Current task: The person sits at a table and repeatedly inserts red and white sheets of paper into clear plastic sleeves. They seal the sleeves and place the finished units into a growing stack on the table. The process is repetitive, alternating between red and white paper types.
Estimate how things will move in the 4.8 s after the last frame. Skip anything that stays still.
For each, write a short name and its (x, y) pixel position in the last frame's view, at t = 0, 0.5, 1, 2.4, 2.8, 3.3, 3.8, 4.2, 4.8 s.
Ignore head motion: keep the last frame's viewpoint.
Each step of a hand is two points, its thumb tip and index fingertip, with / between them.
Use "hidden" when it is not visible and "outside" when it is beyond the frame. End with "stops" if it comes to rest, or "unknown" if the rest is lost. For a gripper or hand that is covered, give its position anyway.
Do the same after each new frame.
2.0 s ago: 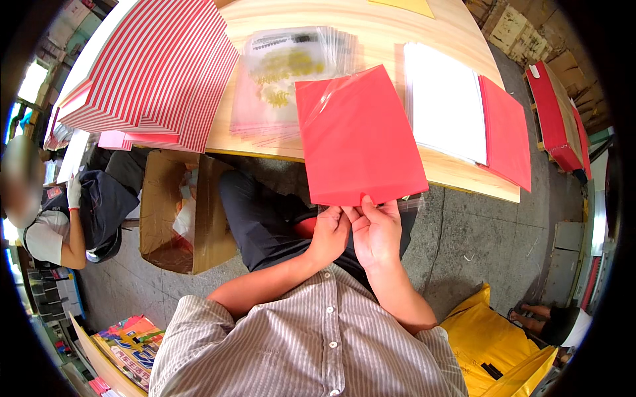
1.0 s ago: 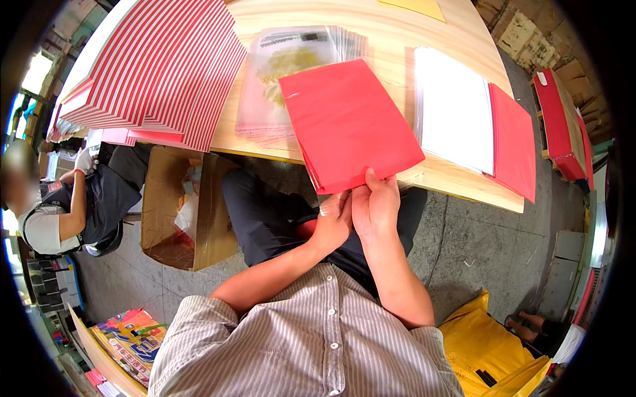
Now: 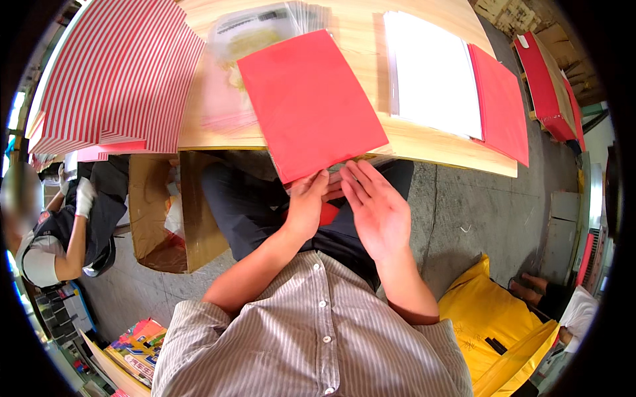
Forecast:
red paper in clear plastic sleeve: (310, 104) (307, 101) (310, 95) (314, 94) (312, 95) (321, 91) (325, 90) (320, 93) (307, 94)
thin adhesive backing strip: hidden (332, 171) (315, 169) (289, 171) (285, 191) (163, 217) (156, 209) hidden hidden
left hand: (324, 170)/(336, 165) (282, 166)/(290, 163) (265, 159)/(267, 157) (357, 173)/(364, 171) (267, 216)/(265, 217) (154, 220)/(154, 218) (153, 222)/(156, 222) (149, 231)/(133, 224) (266, 173)/(270, 153)
right hand: (380, 182)/(368, 169) (377, 165)/(365, 170) (360, 170)/(353, 170) (374, 159)/(367, 162) (380, 160)/(373, 162) (396, 155)/(390, 158) (398, 152)/(392, 157) (396, 158)/(388, 159) (363, 168)/(356, 146)

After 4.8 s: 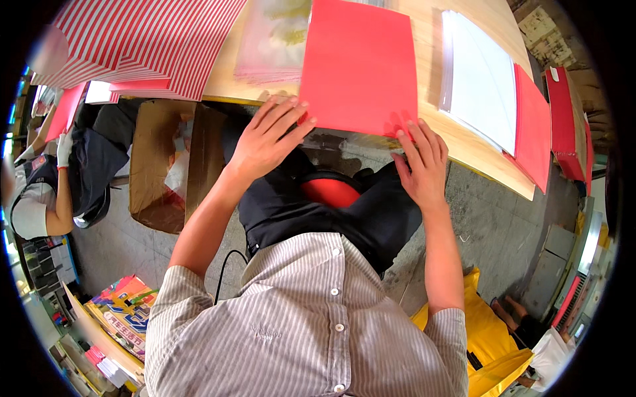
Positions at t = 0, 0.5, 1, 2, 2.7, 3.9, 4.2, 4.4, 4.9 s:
red paper in clear plastic sleeve: (360, 66) (359, 68) (359, 68) (360, 68) (359, 65) (358, 63) (366, 59) (367, 56) (543, 116)
left hand: (297, 140)/(308, 119) (298, 121)/(300, 114) (304, 121)/(304, 107) (301, 114)/(300, 110) (297, 111)/(297, 106) (306, 124)/(322, 111) (307, 116)/(325, 103) (308, 121)/(319, 111) (270, 161)/(273, 141)
right hand: (399, 155)/(402, 131) (403, 138)/(405, 136) (402, 135)/(405, 132) (407, 129)/(409, 128) (406, 124)/(410, 125) (395, 171)/(394, 158) (379, 116)/(364, 118) (374, 105)/(368, 101) (544, 172)/(542, 169)

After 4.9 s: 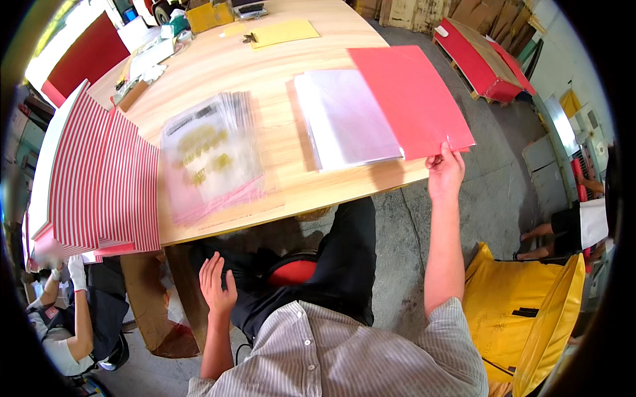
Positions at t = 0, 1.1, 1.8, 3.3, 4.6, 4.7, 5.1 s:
red paper in clear plastic sleeve: (412, 99) (422, 111) stops
bundle of white paper sheets: (50, 154) (50, 154) (51, 160) (61, 186) (58, 168) (57, 164) (48, 155)
left hand: (226, 272)/(221, 258) (181, 252)/(174, 239) (51, 222)/(48, 201) (45, 219)/(43, 203) (42, 213)/(41, 203) (40, 211)/(36, 197) (45, 216)/(44, 206)
right hand: (445, 142)/(443, 140) (338, 190)/(333, 189) (271, 199)/(264, 173) (272, 198)/(267, 177) unknown

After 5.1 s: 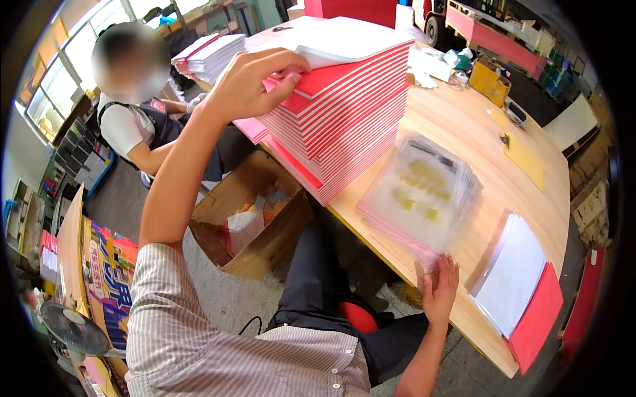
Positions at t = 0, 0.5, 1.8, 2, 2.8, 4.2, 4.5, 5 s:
bundle of white paper sheets: (333, 40) (344, 39) (469, 221) (446, 299) (433, 261) (416, 309) (396, 334) (412, 341)
left hand: (296, 75)/(303, 68) (295, 68)/(298, 24) (408, 136)/(395, 107) (416, 246)/(422, 229) (399, 223)/(406, 192) (389, 271)/(403, 245) (384, 298)/(390, 287) (401, 227)/(403, 220)
right hand: (428, 276)/(441, 258) (425, 276)/(439, 259) (528, 347)/(532, 295) (489, 376)/(499, 320) (450, 302)/(470, 279) (433, 352)/(439, 341) (405, 373)/(419, 358) (411, 383)/(415, 372)

